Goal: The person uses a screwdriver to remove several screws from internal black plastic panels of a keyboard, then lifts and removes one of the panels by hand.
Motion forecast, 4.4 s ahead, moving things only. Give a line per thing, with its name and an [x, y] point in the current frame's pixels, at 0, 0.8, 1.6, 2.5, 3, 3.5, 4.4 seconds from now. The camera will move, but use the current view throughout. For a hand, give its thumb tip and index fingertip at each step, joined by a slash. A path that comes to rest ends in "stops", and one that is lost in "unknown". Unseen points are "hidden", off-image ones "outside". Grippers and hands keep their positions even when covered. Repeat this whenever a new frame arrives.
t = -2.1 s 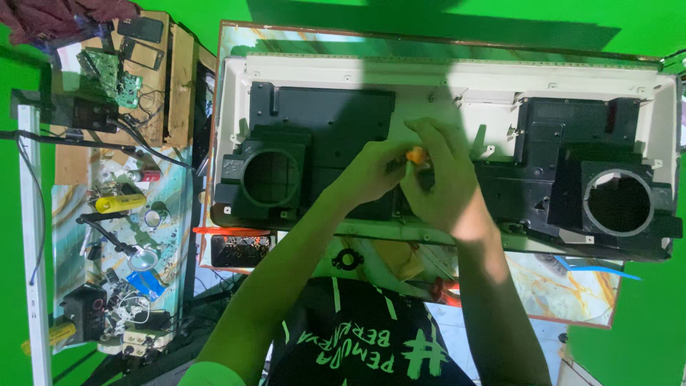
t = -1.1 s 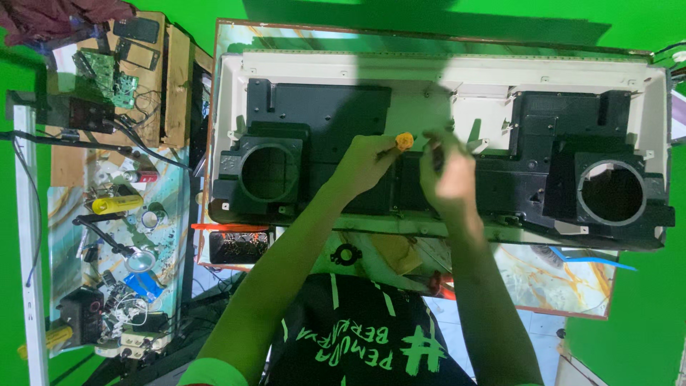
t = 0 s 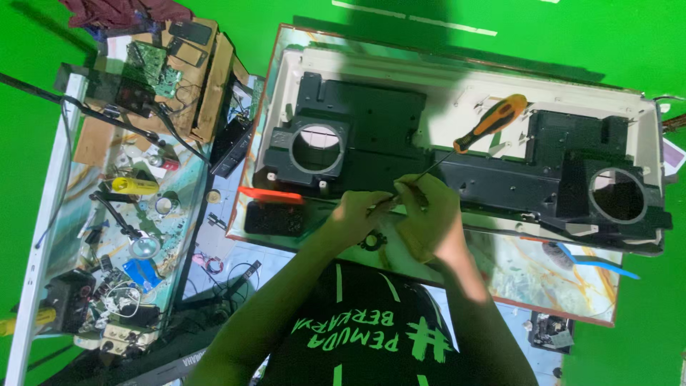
orange and black screwdriver: [469, 139] [347, 242] [365, 223] [502, 188] [481, 151] [450, 139] [444, 125]
left hand: [392, 208]/[393, 196] [269, 221]/[265, 218] [290, 227]/[295, 218] [398, 182]/[398, 172] [409, 147]/[406, 134] [407, 143]/[404, 123] [408, 144]/[404, 122]
right hand: [403, 192]/[402, 183] [281, 226]/[283, 221] [296, 226]/[300, 220] [418, 184]/[417, 176] [425, 144]/[426, 138] [420, 140]/[421, 130] [415, 132]/[415, 127]

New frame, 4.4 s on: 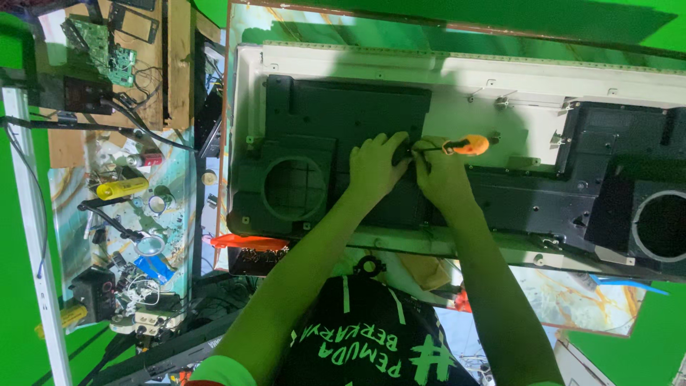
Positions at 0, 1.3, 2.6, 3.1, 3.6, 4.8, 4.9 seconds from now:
orange and black screwdriver: [452, 147] [453, 145] [449, 168] [440, 161] [448, 167] [453, 163] [455, 165]
left hand: [407, 163]/[402, 135] [437, 160]/[455, 131] [434, 176]/[439, 157] [431, 171]/[435, 147] [431, 173]/[447, 147] [432, 172]/[441, 146] [433, 171]/[447, 148]
right hand: [415, 156]/[415, 148] [451, 151]/[465, 135] [439, 169]/[446, 141] [440, 169]/[449, 140] [440, 173]/[458, 141] [444, 168]/[469, 142] [450, 172]/[459, 140]

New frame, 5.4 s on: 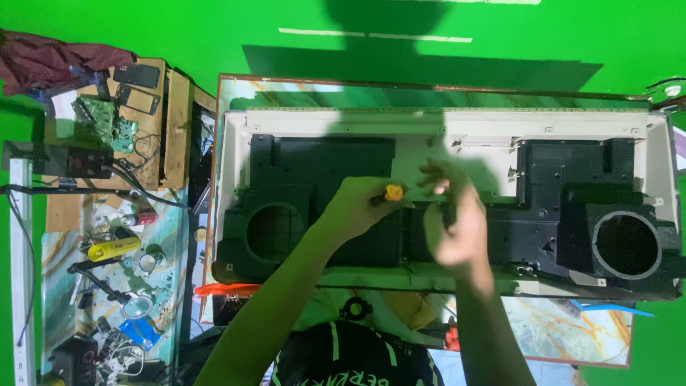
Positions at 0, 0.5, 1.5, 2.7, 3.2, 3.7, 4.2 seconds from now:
orange and black screwdriver: [392, 193] [407, 185] [476, 233] [239, 289] [366, 359] [446, 338] [470, 278]
left hand: [402, 206]/[401, 185] [399, 201]/[396, 168] [350, 318]/[356, 312] [226, 325]/[236, 314] [270, 364]/[279, 349] [343, 312]/[346, 296] [369, 286]/[367, 275]
right hand: [440, 208]/[434, 168] [390, 199]/[397, 205] [387, 290]/[385, 280] [245, 335]/[245, 329] [289, 352]/[289, 350] [363, 312]/[361, 302] [400, 276]/[394, 275]

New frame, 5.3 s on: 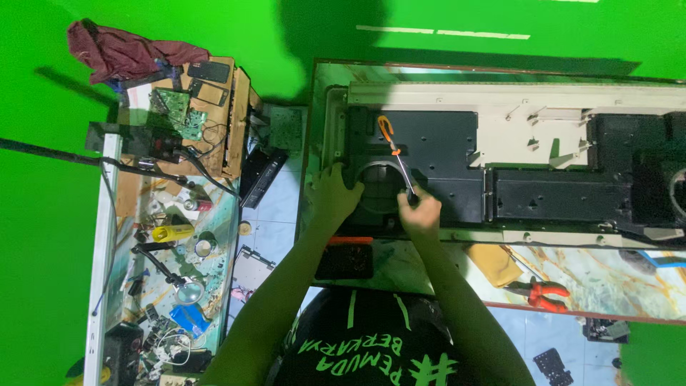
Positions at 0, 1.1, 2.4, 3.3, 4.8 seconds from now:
orange and black screwdriver: [394, 150] [386, 177] [420, 239] hidden hidden
black plastic panel with round speaker hole: [409, 169] [428, 151] [434, 199] [470, 258] [482, 224]
left hand: [361, 185]/[339, 163] [378, 162]/[339, 122] [358, 205]/[349, 187] [418, 314]/[400, 317] [427, 351]/[381, 320]
right hand: [401, 193]/[410, 181] [415, 201]/[430, 181] [437, 260]/[438, 254] [480, 291]/[475, 283] [528, 309]/[533, 282]

